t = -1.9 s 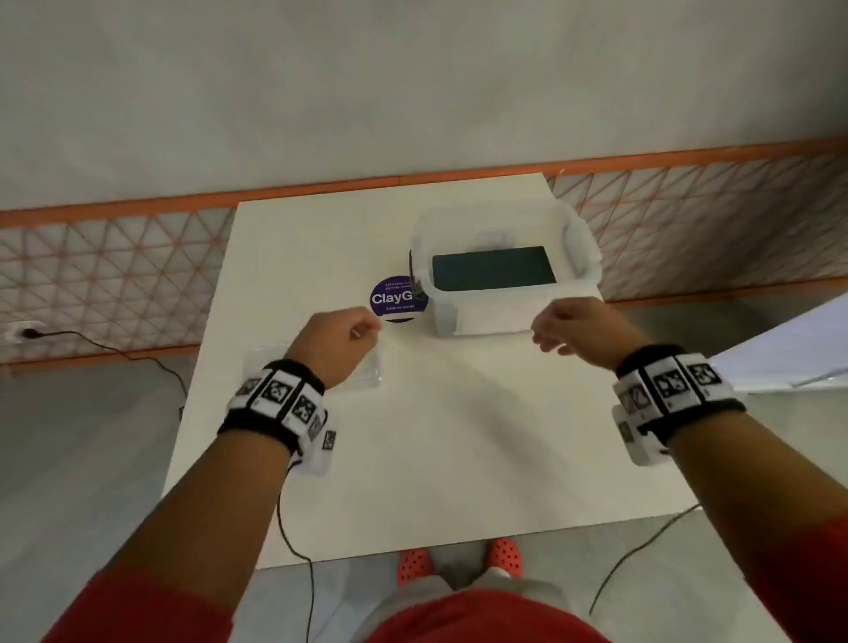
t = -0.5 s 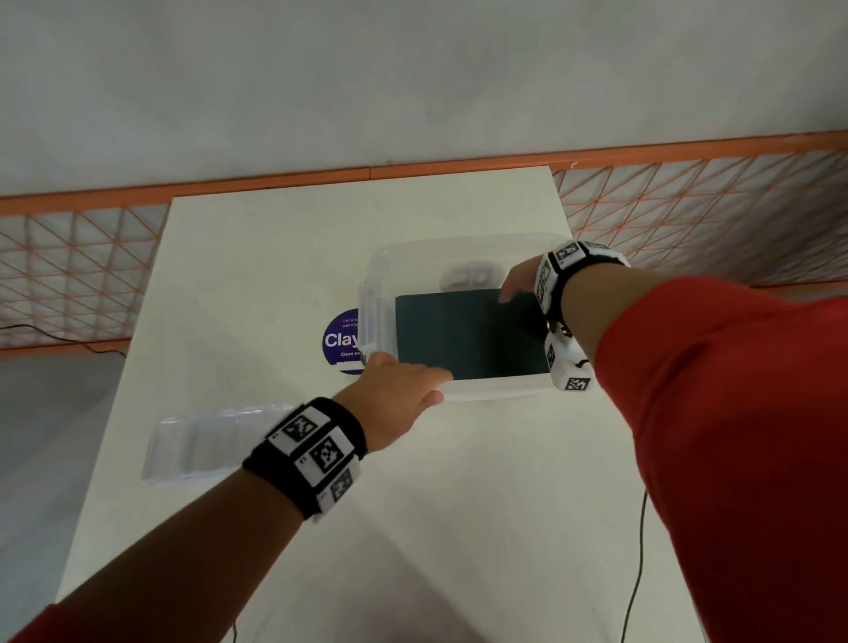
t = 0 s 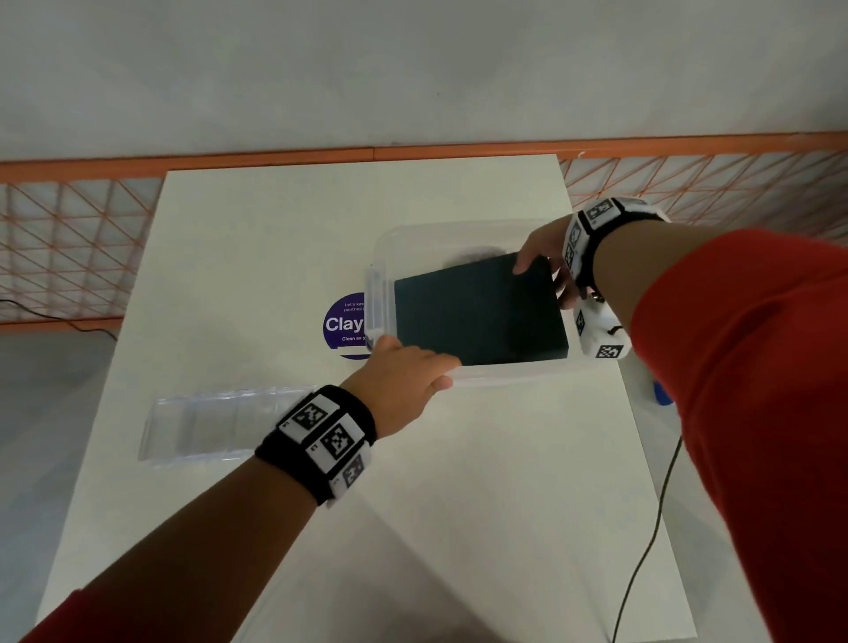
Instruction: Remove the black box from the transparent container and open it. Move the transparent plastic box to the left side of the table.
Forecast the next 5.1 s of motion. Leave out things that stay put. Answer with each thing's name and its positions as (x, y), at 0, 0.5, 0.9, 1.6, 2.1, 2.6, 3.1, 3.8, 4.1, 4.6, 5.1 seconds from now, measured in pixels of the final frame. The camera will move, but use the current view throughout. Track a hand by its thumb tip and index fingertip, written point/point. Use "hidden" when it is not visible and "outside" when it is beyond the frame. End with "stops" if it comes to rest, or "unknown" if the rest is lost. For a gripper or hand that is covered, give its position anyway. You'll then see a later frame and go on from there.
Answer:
black hinged cardboard box: (480, 316) (480, 300) (548, 267) (466, 506) (492, 441) (489, 419) (493, 505) (503, 494) (494, 458) (493, 439) (493, 439)
left hand: (446, 371)/(449, 373) (448, 368)/(452, 362) (441, 356)/(438, 347) (374, 510)/(380, 491) (423, 443)/(417, 432) (427, 429)/(412, 408) (425, 533)/(402, 471) (367, 437)/(395, 445) (390, 430)/(385, 398) (403, 468)/(389, 438) (402, 469)/(397, 450)
right hand: (523, 277)/(540, 270) (482, 263)/(517, 264) (607, 215)/(624, 225) (518, 448)/(521, 451) (534, 388)/(543, 403) (537, 384)/(545, 395) (561, 472)/(563, 485) (608, 424)/(587, 437) (571, 427)/(571, 399) (565, 463)/(561, 439) (573, 472)/(578, 478)

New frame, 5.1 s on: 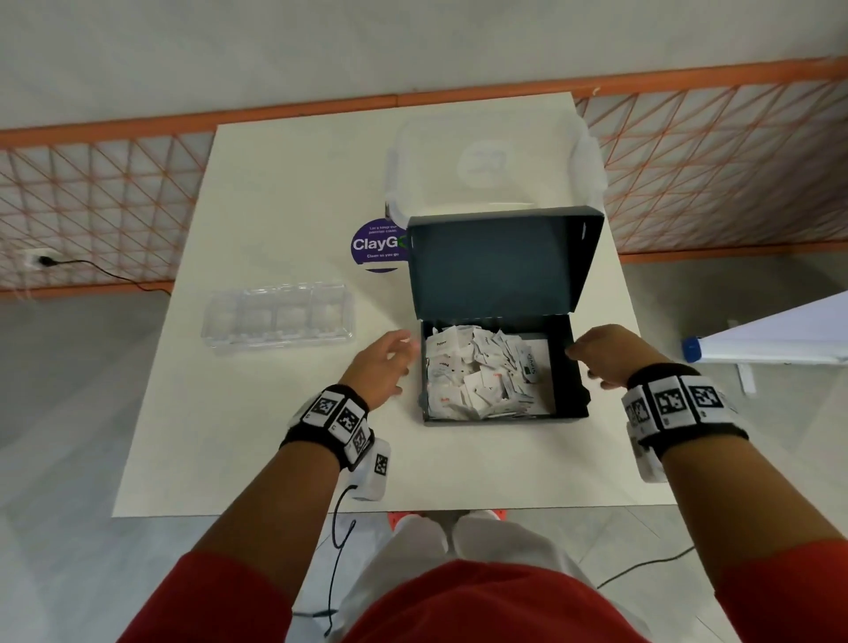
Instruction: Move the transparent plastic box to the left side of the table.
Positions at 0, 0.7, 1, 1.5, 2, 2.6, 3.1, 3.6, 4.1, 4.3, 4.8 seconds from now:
clear plastic compartment box: (280, 316) (283, 315) (280, 318) (274, 319) (281, 321) (244, 346) (265, 338) (271, 340) (264, 339) (261, 337) (262, 332)
left hand: (416, 340)/(413, 333) (284, 354)/(285, 283) (288, 347)/(289, 283) (292, 351)/(291, 281) (274, 345)/(304, 288) (274, 373)/(246, 323) (242, 334)/(254, 309) (234, 301)/(224, 262) (217, 360)/(224, 307) (211, 316)/(209, 291) (210, 288)/(208, 284)
right hand: (570, 351)/(576, 360) (442, 349)/(453, 355) (327, 336)/(330, 289) (328, 341)/(321, 284) (320, 336)/(334, 303) (307, 304)/(294, 282) (336, 339)/(321, 289) (321, 280)/(333, 281) (267, 365)/(256, 310) (286, 350)/(258, 310) (271, 262)/(275, 266)

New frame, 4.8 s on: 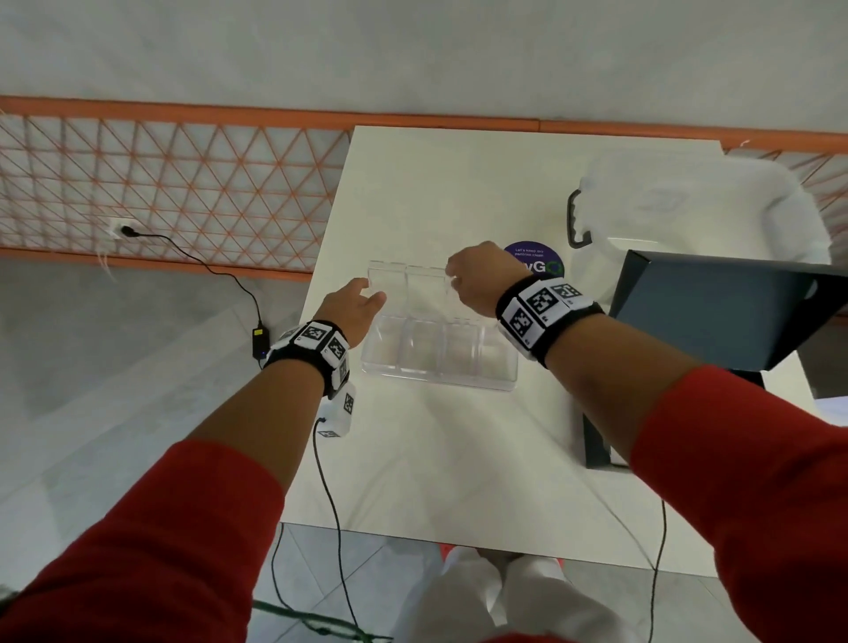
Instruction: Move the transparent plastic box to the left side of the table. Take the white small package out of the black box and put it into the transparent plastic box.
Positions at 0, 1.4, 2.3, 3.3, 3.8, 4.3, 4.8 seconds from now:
black hinged cardboard box: (696, 361) (696, 361) (696, 361) (696, 361) (696, 361) (680, 377) (682, 382)
bunch of small white packets: hidden hidden hidden (701, 377) (682, 397) (657, 394) (642, 391)
left hand: (382, 291)/(368, 285) (652, 484)/(627, 393) (639, 478)/(622, 395) (688, 382)/(707, 347) (673, 398)/(664, 398) (645, 389)/(631, 389) (635, 387)/(625, 382)
right hand: (464, 275)/(457, 278) (685, 430)/(700, 403) (665, 395)/(669, 394) (694, 407)/(680, 376) (691, 422)/(680, 375) (659, 467)/(639, 421) (668, 466)/(664, 456)

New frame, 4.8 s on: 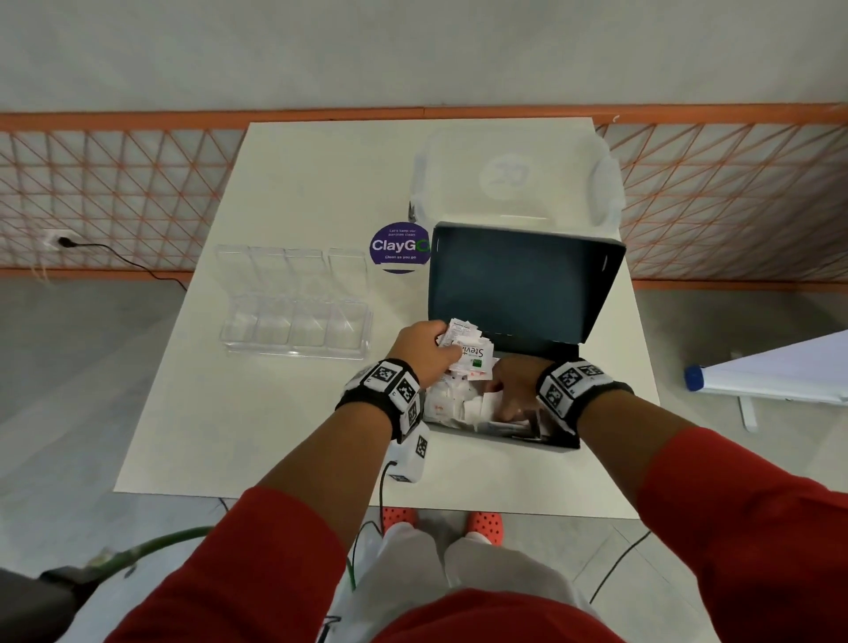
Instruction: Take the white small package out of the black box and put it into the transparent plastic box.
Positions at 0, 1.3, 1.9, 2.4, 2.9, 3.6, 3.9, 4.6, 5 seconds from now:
bunch of small white packets: (468, 349) (477, 307) (397, 302) (327, 299) (367, 292) (383, 301) (376, 308) (343, 312) (353, 306)
white Stevia packet with green logo: hidden hidden hidden (310, 271) (304, 278) (352, 334) (343, 338) stops
white packet with red print: hidden hidden hidden hidden (377, 272) (388, 279) (377, 287) (328, 301) (312, 313)
left hand: (459, 345)/(455, 342) (494, 310)/(458, 271) (403, 288)/(389, 258) (319, 271)/(306, 264) (294, 273)/(290, 267) (348, 316)/(350, 308) (327, 288)/(332, 285) (311, 304)/(307, 294) (297, 308)/(303, 305)
right hand: (502, 417)/(498, 408) (465, 295)/(459, 290) (389, 283)/(380, 261) (326, 262)/(314, 258) (356, 295)/(365, 269) (373, 296)/(381, 272) (364, 305)/(370, 280) (335, 304)/(334, 284) (343, 296)/(347, 279)

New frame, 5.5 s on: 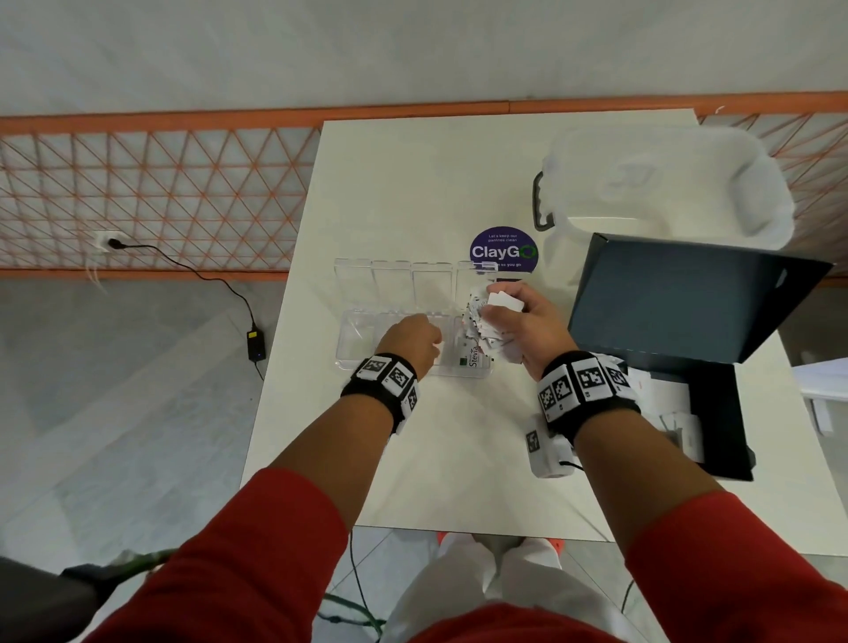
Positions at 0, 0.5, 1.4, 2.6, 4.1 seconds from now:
white packet with red print: (505, 304) (486, 313) (440, 316) (433, 354) hidden
left hand: (432, 341)/(436, 338) (486, 338)/(477, 300) (425, 319)/(428, 306) (464, 312)/(459, 300) (482, 331)/(473, 294)
right hand: (480, 313)/(487, 297) (463, 313)/(470, 308) (480, 329)/(479, 306) (466, 327)/(469, 309) (468, 311)/(467, 287)

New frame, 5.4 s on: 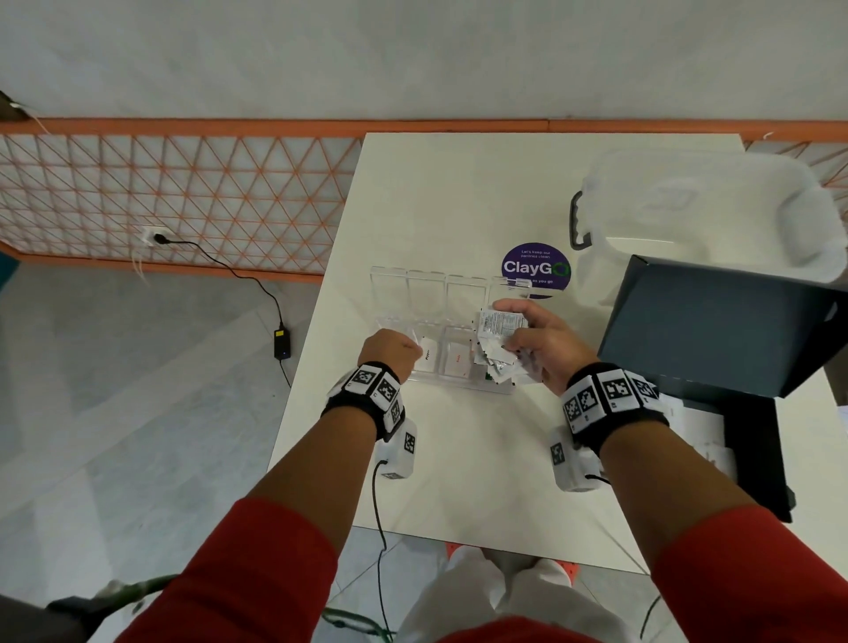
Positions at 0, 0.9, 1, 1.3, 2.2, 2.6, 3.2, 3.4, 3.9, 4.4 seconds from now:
bunch of small white packets: (502, 346) (502, 343) (506, 344) (498, 349) (578, 344) (579, 345) (565, 342) (561, 347) (516, 347) (503, 349)
white Stevia packet with green logo: (502, 323) (502, 320) (507, 322) (499, 325) (513, 372) (511, 378) (510, 369) (512, 367) hidden hidden
white packet with dark print: hidden hidden hidden hidden hidden hidden hidden hidden (489, 320) (429, 349)
left hand: (414, 348)/(412, 357) (427, 377)/(405, 342) (425, 368)/(406, 336) (492, 327)/(473, 314) (502, 369)/(509, 367) (505, 388)/(500, 385) (500, 383)/(511, 369) (480, 337)/(499, 330) (483, 324)/(483, 309) (417, 335)/(424, 333)
right hand: (506, 346)/(494, 311) (506, 343)/(494, 303) (509, 346)/(497, 308) (501, 351)/(489, 317) (576, 347)/(573, 308) (575, 347)/(574, 307) (561, 346)/(558, 304) (555, 348)/(552, 309) (512, 355)/(510, 315) (498, 355)/(494, 315)

